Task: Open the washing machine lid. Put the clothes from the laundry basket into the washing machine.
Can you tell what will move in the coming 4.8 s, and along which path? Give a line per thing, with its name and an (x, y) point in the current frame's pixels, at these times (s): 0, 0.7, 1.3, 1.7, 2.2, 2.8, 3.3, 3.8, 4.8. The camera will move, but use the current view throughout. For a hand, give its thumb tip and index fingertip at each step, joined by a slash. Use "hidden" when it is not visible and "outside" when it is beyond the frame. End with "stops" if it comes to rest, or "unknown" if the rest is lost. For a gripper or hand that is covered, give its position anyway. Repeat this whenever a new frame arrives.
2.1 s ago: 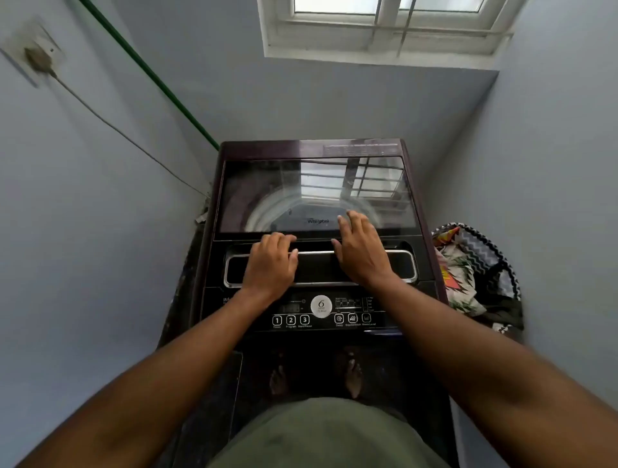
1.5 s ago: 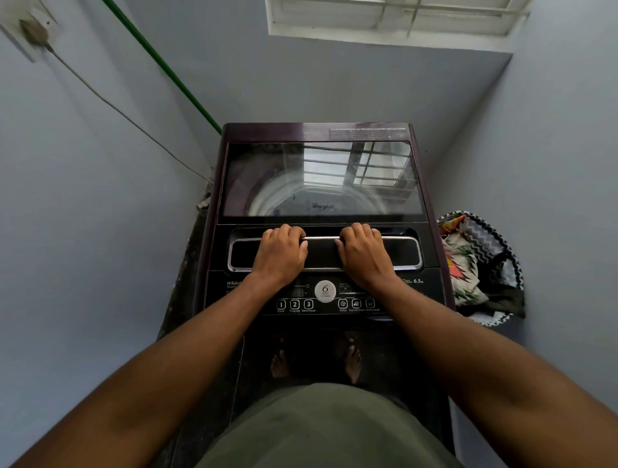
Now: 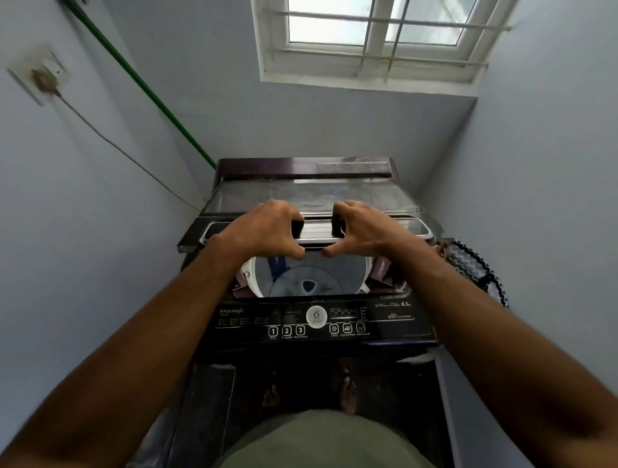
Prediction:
glass washing machine lid: (311, 205) (317, 149) (311, 127) (312, 121) (311, 123) (311, 128) (311, 125) (303, 124) (303, 124)
left hand: (304, 253)/(301, 225) (306, 122)/(301, 113) (300, 63)/(298, 39) (292, 50)/(299, 17) (289, 52)/(300, 12) (288, 56)/(298, 18) (285, 59)/(290, 16) (299, 130)/(319, 108) (440, 254)/(449, 244)
right hand: (321, 254)/(336, 227) (331, 126)/(326, 114) (322, 98)/(324, 28) (321, 80)/(322, 15) (319, 77)/(319, 17) (315, 72)/(316, 21) (320, 53)/(320, 27) (350, 113)/(356, 119) (481, 273)/(483, 281)

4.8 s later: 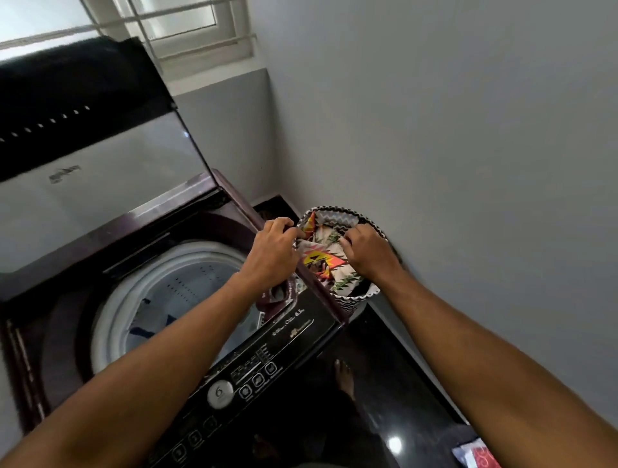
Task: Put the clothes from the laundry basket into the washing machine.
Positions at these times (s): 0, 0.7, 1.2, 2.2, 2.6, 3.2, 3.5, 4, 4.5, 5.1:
colorful patterned cloth: (326, 259) (326, 259) (330, 257) (336, 235) (339, 244) (311, 225) (257, 233) (239, 253) (270, 252) (290, 262)
left hand: (299, 248)/(303, 232) (320, 233)/(321, 225) (322, 240)/(322, 233) (330, 232)/(325, 238) (326, 197)/(327, 208) (301, 170)/(282, 148) (228, 172)/(209, 156) (145, 246)/(125, 234) (200, 264)/(180, 249) (291, 266)/(278, 220)
right hand: (343, 239)/(349, 243) (357, 241)/(361, 242) (337, 269)/(346, 252) (357, 216)/(355, 222) (335, 240)/(338, 208) (286, 172)/(283, 177) (212, 172)/(211, 189) (151, 243)/(157, 256) (213, 270)/(211, 261) (279, 248)/(298, 219)

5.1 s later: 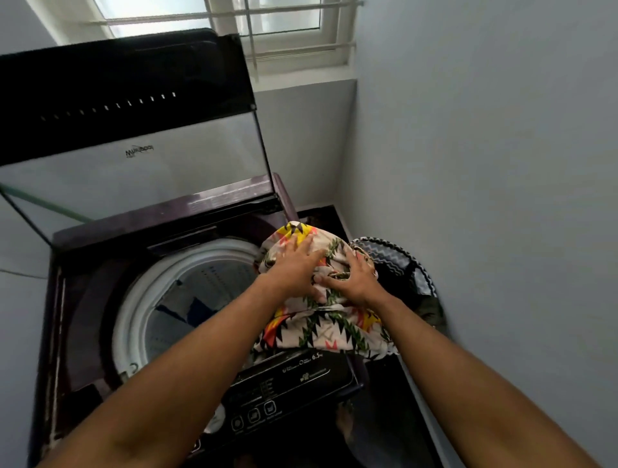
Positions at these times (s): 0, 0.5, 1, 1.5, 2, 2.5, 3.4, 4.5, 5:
colorful patterned cloth: (323, 294) (321, 294) (281, 292) (253, 292) (291, 288) (293, 285) (273, 263) (289, 275) (278, 288)
left hand: (323, 300)/(324, 246) (325, 302)/(322, 255) (253, 266)/(236, 250) (170, 298)/(160, 289) (216, 303)/(222, 287) (315, 302)/(319, 250) (214, 265)/(207, 243) (283, 289)/(282, 247) (275, 273)/(259, 229)
right hand: (316, 278)/(344, 248) (315, 279)/(318, 276) (240, 246)/(249, 245) (169, 286)/(167, 277) (221, 295)/(227, 289) (298, 282)/(326, 244) (216, 260)/(209, 258) (289, 265)/(294, 232) (269, 259)/(256, 239)

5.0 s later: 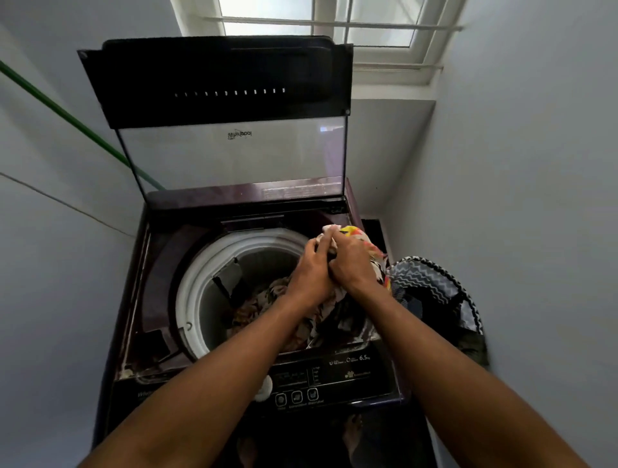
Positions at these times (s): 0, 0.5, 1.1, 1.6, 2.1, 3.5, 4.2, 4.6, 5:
colorful patterned cloth: (333, 285) (273, 282) (271, 315) stops
dark blue striped garment: (413, 307) (413, 307) (413, 307) (413, 307) (413, 307) (352, 250) (317, 260) (367, 269) (340, 265)
left hand: (338, 269)/(333, 225) (246, 277)/(239, 247) (274, 288)/(278, 273) (371, 271)/(378, 262) (410, 285)/(414, 280) (347, 237)/(354, 203) (239, 275)/(245, 247) (314, 279)/(324, 261) (366, 290)/(370, 248)
right hand: (336, 255)/(327, 234) (250, 277)/(234, 258) (296, 271)/(292, 268) (399, 268)/(392, 268) (406, 312)/(407, 307) (367, 218)/(367, 220) (256, 267)/(254, 269) (336, 250)/(334, 244) (363, 255)/(368, 267)

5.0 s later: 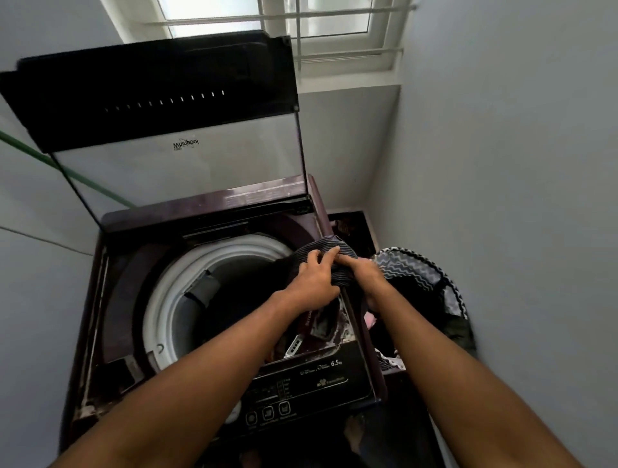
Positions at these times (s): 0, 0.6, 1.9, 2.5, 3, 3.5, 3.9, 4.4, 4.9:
dark blue striped garment: (314, 265) (312, 243) (243, 304) stops
olive shirt with white lettering: (460, 333) (460, 333) (460, 333) (460, 333) (444, 340) (431, 325) (424, 295) (400, 265) (299, 270)
left hand: (335, 291)/(336, 247) (319, 269)/(302, 230) (294, 274)/(301, 262) (400, 286)/(407, 281) (420, 312)/(423, 306) (419, 310)/(421, 293) (420, 296)/(418, 273) (392, 245)/(388, 246) (271, 195)/(275, 187)
right hand: (328, 256)/(339, 266) (305, 249)/(306, 239) (312, 264)/(307, 259) (418, 303)/(417, 300) (447, 341)/(445, 333) (439, 295)/(438, 308) (421, 252)/(427, 261) (400, 201)/(415, 210) (277, 142)/(299, 157)

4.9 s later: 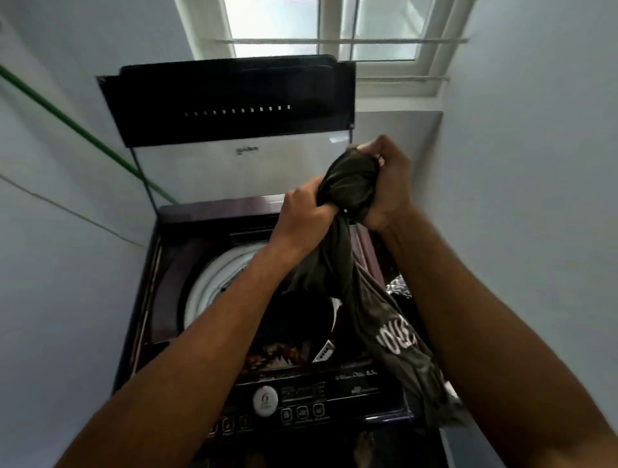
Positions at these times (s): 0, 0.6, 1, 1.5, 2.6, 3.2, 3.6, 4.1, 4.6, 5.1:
olive shirt with white lettering: (357, 275) (356, 319) (377, 334) (378, 336) (288, 298) (294, 311) stops
plain navy garment: (442, 315) (442, 315) (442, 315) (442, 315) (442, 315) (442, 315) (442, 315) (442, 315) (434, 318) (459, 297)
left hand: (334, 203)/(337, 196) (306, 300)/(299, 269) (387, 321)/(396, 300) (392, 324)/(397, 291) (267, 286)/(274, 268) (316, 283)/(327, 272) (403, 288)/(416, 282) (433, 312)/(435, 304) (434, 316)/(435, 306) (446, 314)/(456, 274)
right hand: (354, 156)/(374, 170) (329, 266)/(327, 267) (383, 288)/(392, 270) (387, 296)/(384, 331) (284, 270)/(285, 268) (345, 261)/(340, 258) (428, 289)/(425, 289) (450, 330)/(448, 331) (435, 326)/(439, 331) (472, 285)/(470, 280)

